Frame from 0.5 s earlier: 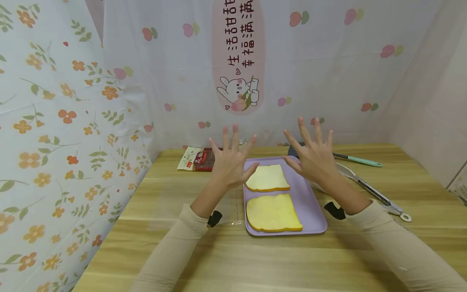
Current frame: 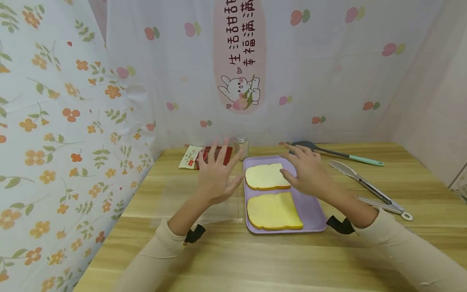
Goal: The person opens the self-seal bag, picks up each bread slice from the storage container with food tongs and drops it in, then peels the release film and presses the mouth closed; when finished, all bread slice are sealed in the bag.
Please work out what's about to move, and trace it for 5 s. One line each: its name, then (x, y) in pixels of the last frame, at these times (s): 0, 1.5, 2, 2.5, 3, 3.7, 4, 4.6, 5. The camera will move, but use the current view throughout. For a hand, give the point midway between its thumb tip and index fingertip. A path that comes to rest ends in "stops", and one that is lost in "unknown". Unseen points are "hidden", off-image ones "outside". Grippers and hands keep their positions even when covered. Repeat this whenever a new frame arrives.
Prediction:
left hand: (246, 162) (210, 192) (209, 195) (209, 195) (206, 191) (203, 187) (203, 185) stops
right hand: (284, 164) (237, 198) (238, 203) (238, 203) (236, 202) (233, 203) (235, 203) (228, 196) (222, 188)

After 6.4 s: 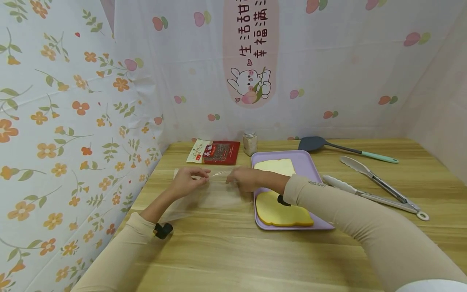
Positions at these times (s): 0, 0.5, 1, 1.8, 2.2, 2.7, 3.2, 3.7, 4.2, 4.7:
right hand: (234, 188) (233, 196) (229, 191) (229, 197) (233, 197) (244, 195) (261, 192) (289, 187) (322, 181) (345, 176)

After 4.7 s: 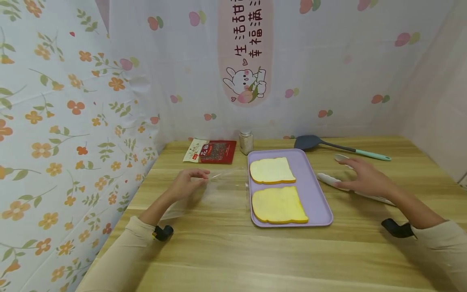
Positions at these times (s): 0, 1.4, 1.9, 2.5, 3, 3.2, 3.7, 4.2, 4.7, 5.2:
white-tipped metal food tongs: (372, 185) (371, 183) (369, 182) (361, 189) (353, 195) (352, 197) (353, 199) (342, 198) stops
right hand: (339, 174) (356, 179) (356, 177) (340, 187) (330, 196) (331, 198) (329, 202) (321, 202) stops

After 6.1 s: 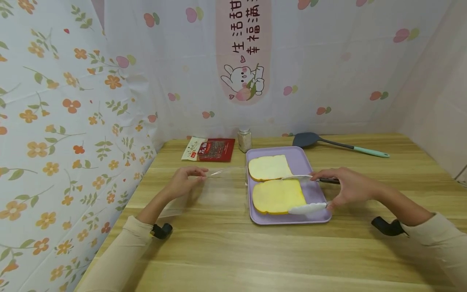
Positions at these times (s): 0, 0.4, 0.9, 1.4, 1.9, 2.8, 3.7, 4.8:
white-tipped metal food tongs: (339, 191) (333, 186) (316, 183) (305, 183) (296, 184) (280, 183) (267, 183) (257, 184)
yellow bread slice: (279, 196) (271, 188) (257, 184) (248, 187) (241, 188) (227, 187) (216, 188) (208, 189)
right hand: (322, 196) (314, 189) (298, 188) (287, 190) (279, 191) (263, 189) (251, 190) (242, 191)

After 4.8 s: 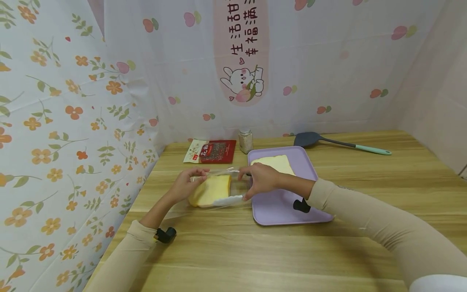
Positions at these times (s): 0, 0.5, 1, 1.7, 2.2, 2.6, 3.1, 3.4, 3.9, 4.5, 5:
white-tipped metal food tongs: (259, 184) (257, 184) (256, 185) (262, 185) (265, 186) (268, 186) (277, 183) (283, 183) (298, 181) (311, 177) (318, 174)
right hand: (244, 191) (242, 191) (241, 192) (245, 192) (248, 194) (251, 194) (260, 191) (267, 189) (281, 186) (295, 181) (302, 179)

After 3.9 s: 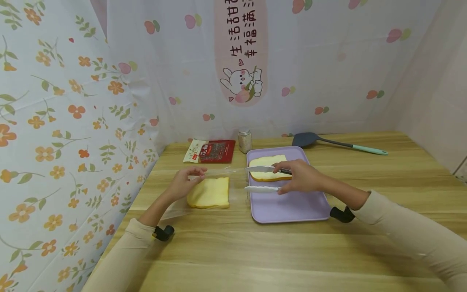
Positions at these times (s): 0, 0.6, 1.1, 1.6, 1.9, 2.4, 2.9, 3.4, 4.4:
white-tipped metal food tongs: (296, 179) (309, 176) (315, 173) (321, 169) (323, 167) stops
right hand: (279, 184) (293, 180) (299, 178) (304, 173) (306, 172) stops

